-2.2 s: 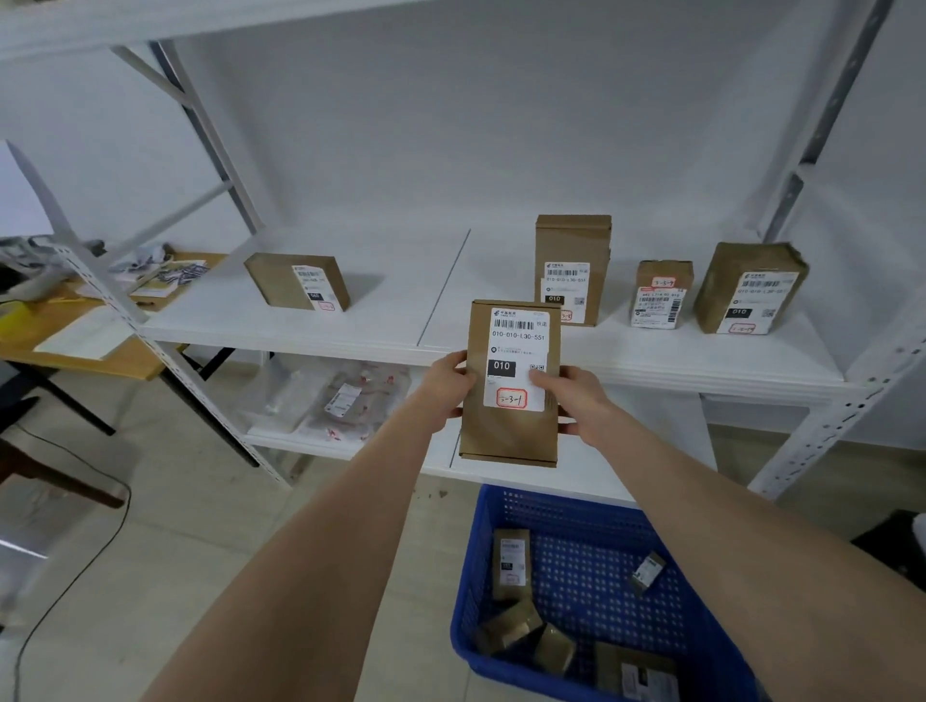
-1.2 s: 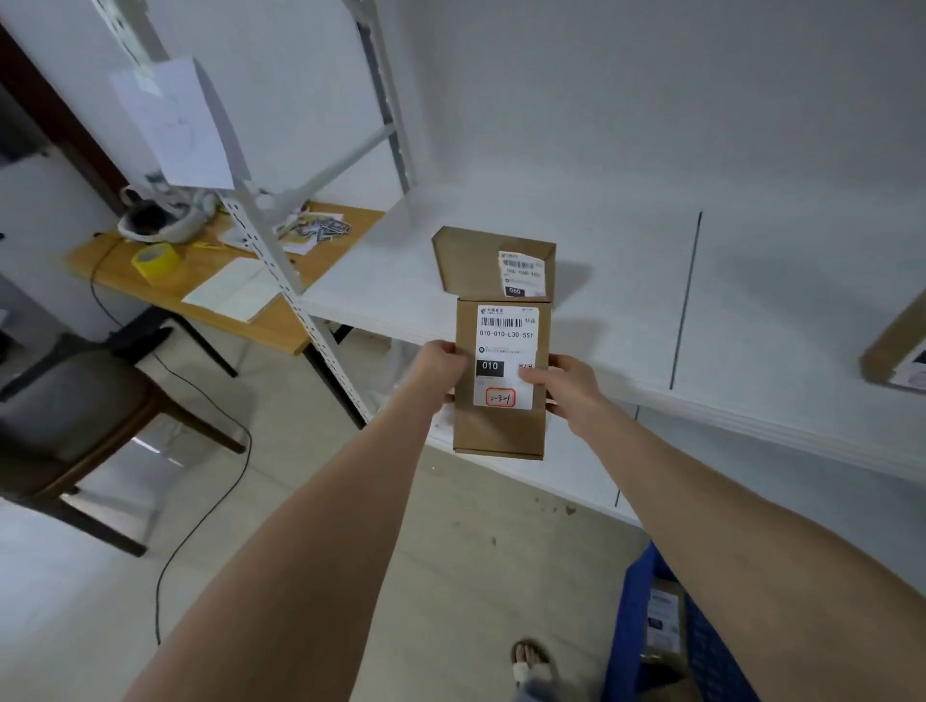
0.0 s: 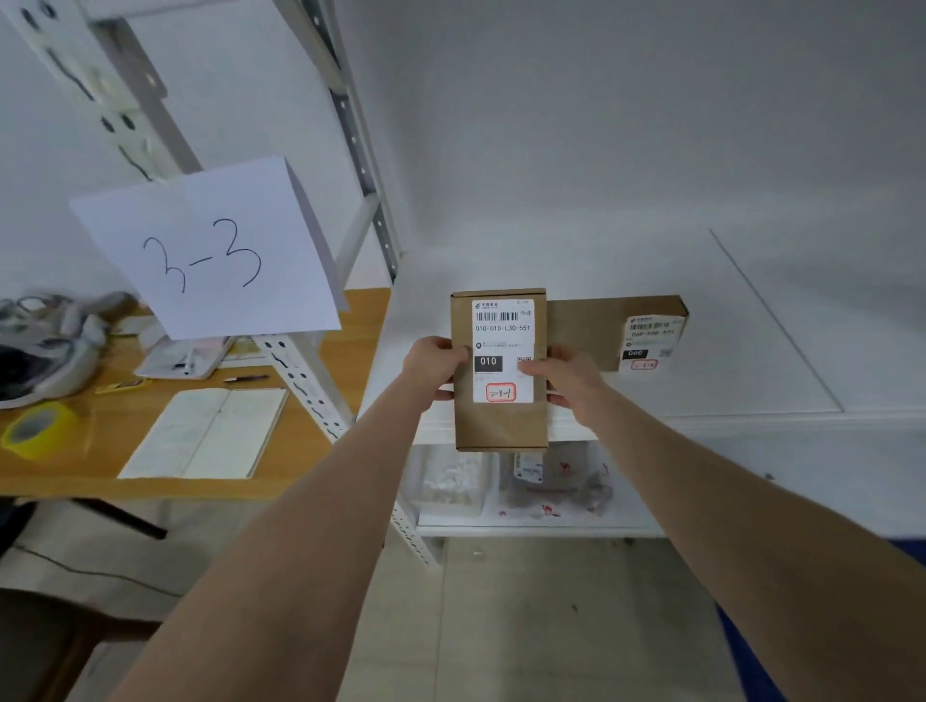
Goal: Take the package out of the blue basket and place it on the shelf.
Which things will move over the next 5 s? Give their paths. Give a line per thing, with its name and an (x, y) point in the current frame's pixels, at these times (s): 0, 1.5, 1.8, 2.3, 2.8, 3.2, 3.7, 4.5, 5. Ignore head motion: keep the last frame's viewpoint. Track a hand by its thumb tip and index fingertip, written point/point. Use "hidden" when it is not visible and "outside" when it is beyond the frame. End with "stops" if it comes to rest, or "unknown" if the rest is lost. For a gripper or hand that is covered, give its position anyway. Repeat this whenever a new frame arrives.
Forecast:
flat brown cardboard box with 010 label: (501, 369) (482, 358) (479, 358) (480, 361) (481, 355) (480, 337) (480, 325) (476, 322) (464, 310)
left hand: (466, 355)/(462, 350) (444, 364)/(419, 329) (444, 350)/(404, 290) (440, 357)/(447, 310) (442, 347)/(448, 304) (444, 338)/(447, 290) (447, 314)/(451, 265) (440, 314)/(443, 262) (472, 339)/(485, 297)
right hand: (516, 371)/(527, 357) (506, 364)/(513, 347) (488, 364)/(525, 331) (495, 340)/(481, 300) (499, 353)/(488, 310) (493, 321)/(487, 282) (488, 310)/(483, 271) (486, 322)/(484, 258) (520, 342)/(516, 283)

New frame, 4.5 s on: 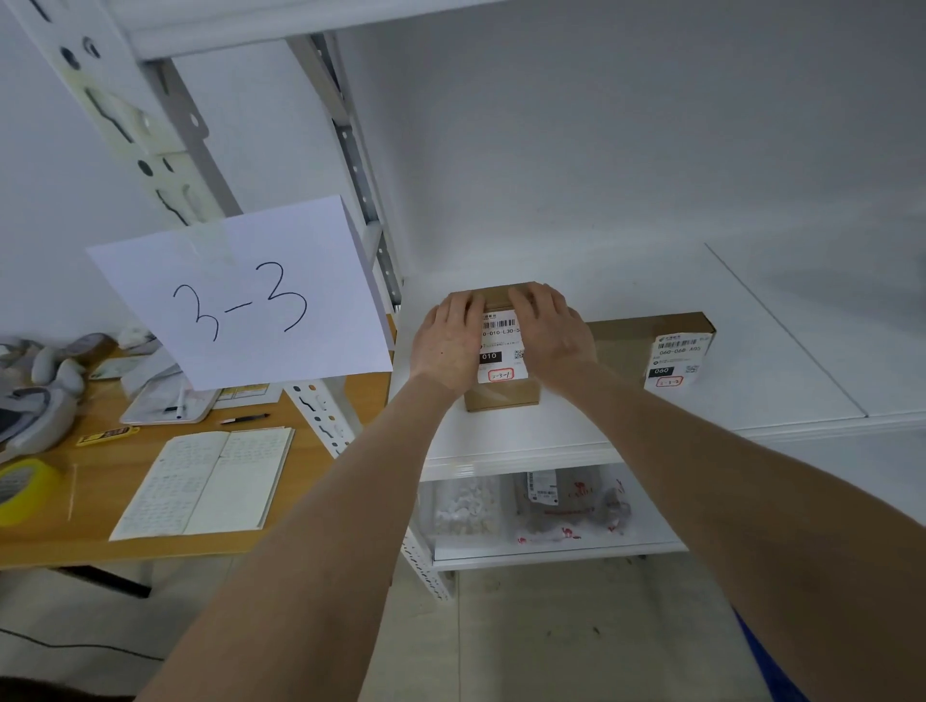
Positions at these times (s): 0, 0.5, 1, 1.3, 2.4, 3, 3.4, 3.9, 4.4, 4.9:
left hand: (475, 345)/(476, 292) (514, 370)/(524, 326) (662, 499)/(679, 462) (789, 597)/(810, 557) outside outside outside/(905, 699) outside outside outside
right hand: (521, 351)/(516, 285) (563, 370)/(556, 311) (718, 537)/(737, 473) (873, 660)/(886, 597) outside outside unknown

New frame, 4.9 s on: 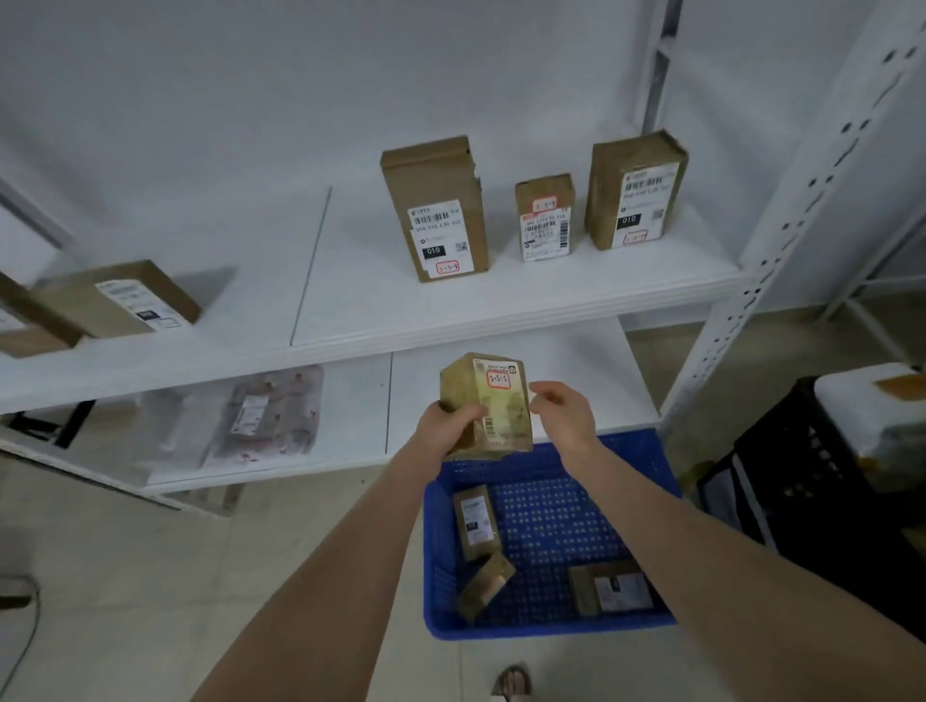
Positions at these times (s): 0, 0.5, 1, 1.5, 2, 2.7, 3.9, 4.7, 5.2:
small taped box with yellow label: (486, 405) (480, 364) (467, 420) (441, 365) (428, 358) (332, 287) (272, 303) (285, 263) (271, 280)
left hand: (487, 413)/(477, 414) (456, 369)/(446, 360) (460, 449)/(449, 373) (421, 364)/(405, 357) (405, 362)/(394, 353) (283, 296)/(293, 282) (219, 308)/(248, 309) (252, 228)/(251, 253) (227, 253)/(244, 272)
right hand: (527, 396)/(526, 388) (489, 381)/(498, 363) (472, 421)/(451, 351) (461, 353)/(473, 316) (447, 336)/(461, 299) (345, 263)/(355, 216) (287, 281)/(295, 254) (296, 242)/(296, 221) (277, 269)/(281, 245)

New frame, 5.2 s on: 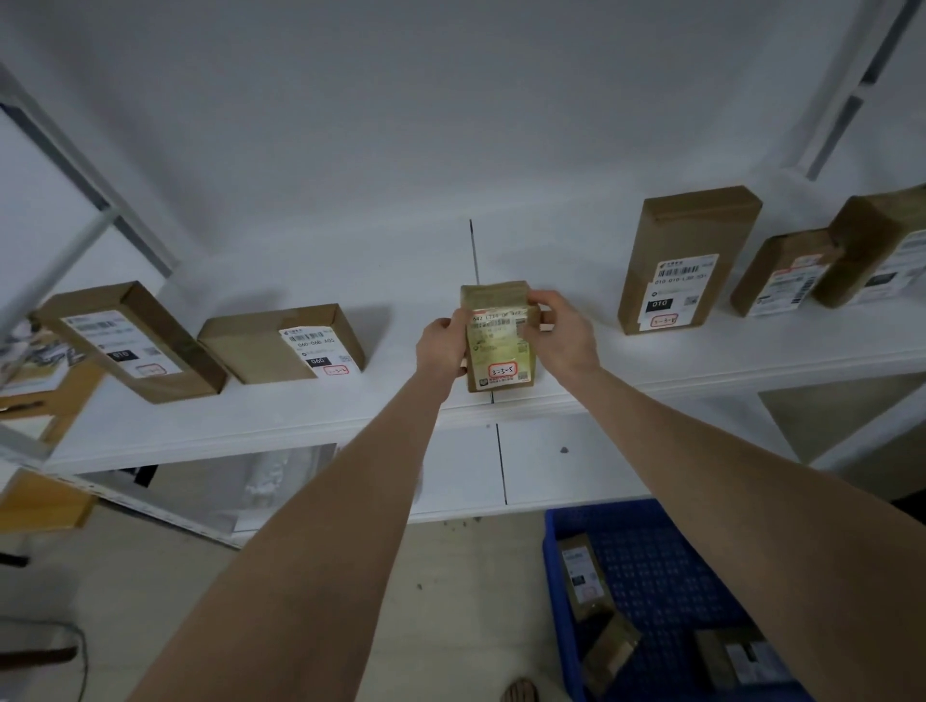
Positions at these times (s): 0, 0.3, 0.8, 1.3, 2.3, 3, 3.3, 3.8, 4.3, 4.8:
small taped box with yellow label: (498, 337) (502, 352) (502, 351) (499, 338) (490, 309) (481, 308) stops
flat brown cardboard box with 060 label: (742, 657) (742, 657) (742, 657) (742, 657) (742, 657) (742, 657) (742, 657) (742, 657) (742, 656) (693, 625)
left hand: (465, 309)/(473, 329) (473, 333)/(473, 348) (478, 361)/(486, 316) (473, 348)/(483, 313) (462, 324)/(469, 292) (590, 425)/(598, 395) (669, 508)/(662, 479) (769, 607)/(751, 580) (716, 640)/(703, 640) (684, 599)/(673, 605)
right hand: (520, 328)/(522, 301) (526, 357)/(527, 333) (521, 356)/(498, 319) (521, 338)/(505, 311) (510, 321)/(493, 281) (654, 426)/(640, 393) (755, 514)/(740, 474) (819, 611)/(807, 571) (749, 635)/(769, 624) (708, 607)/(725, 604)

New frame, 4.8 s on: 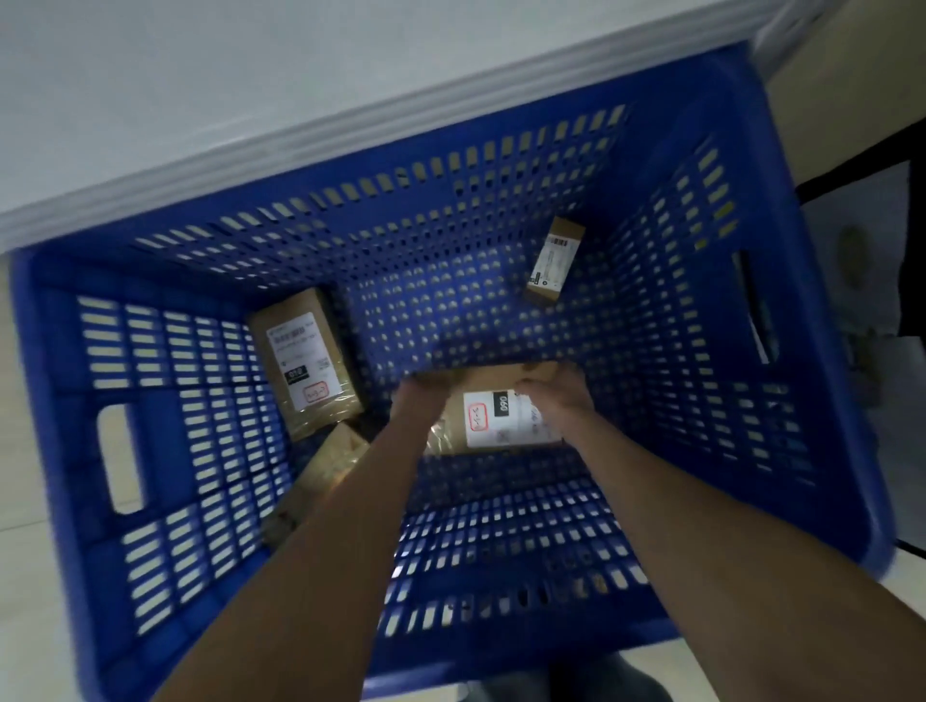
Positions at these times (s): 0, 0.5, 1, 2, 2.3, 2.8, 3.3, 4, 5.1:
flat brown cardboard box with 060 label: (492, 408) (309, 379) hidden hidden hidden hidden hidden hidden hidden
left hand: (463, 379)/(449, 389) (25, 273)/(13, 197) unknown
right hand: (508, 385)/(549, 368) (404, 283)/(461, 340) unknown

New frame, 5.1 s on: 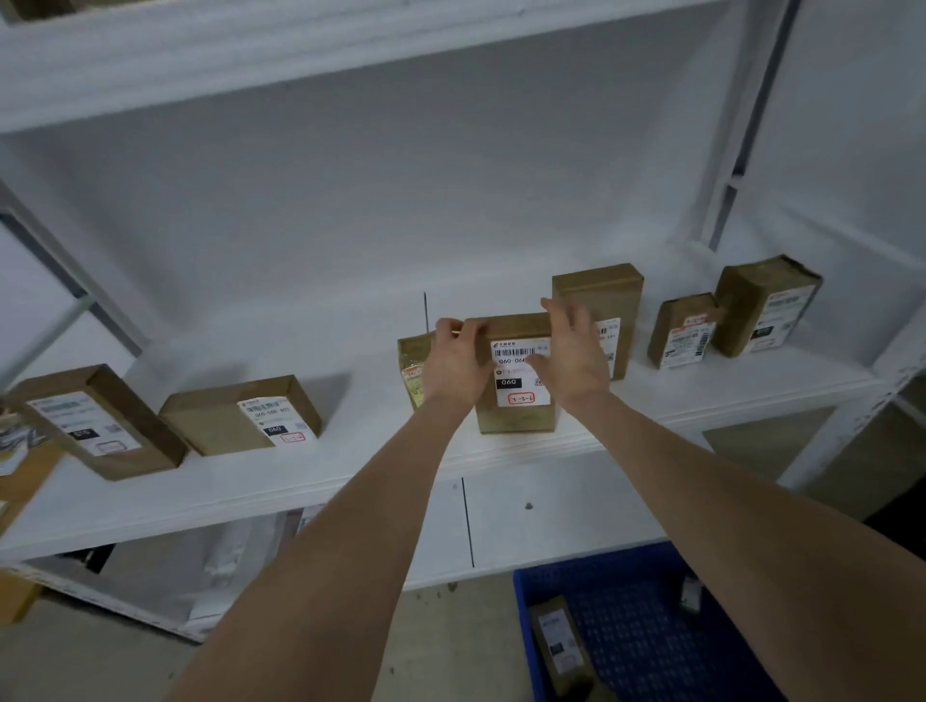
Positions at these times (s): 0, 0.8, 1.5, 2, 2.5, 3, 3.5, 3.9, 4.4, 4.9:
flat brown cardboard box with 060 label: (514, 373) (513, 365) (509, 352) (509, 353) (503, 342) (503, 341) stops
left hand: (489, 357)/(482, 318) (490, 381)/(485, 321) (482, 332)/(479, 300) (477, 346)/(481, 308) (476, 326)/(479, 289) (462, 330)/(475, 288) (474, 331)/(476, 283) (483, 349)/(477, 296) (514, 436)/(523, 386) (580, 544)/(584, 495)
right hand: (531, 357)/(546, 301) (535, 351)/(524, 316) (520, 332)/(518, 291) (528, 341)/(521, 304) (523, 322)/(515, 290) (524, 341)/(511, 289) (521, 345)/(511, 284) (528, 357)/(515, 296) (592, 443)/(569, 389) (653, 541)/(636, 487)

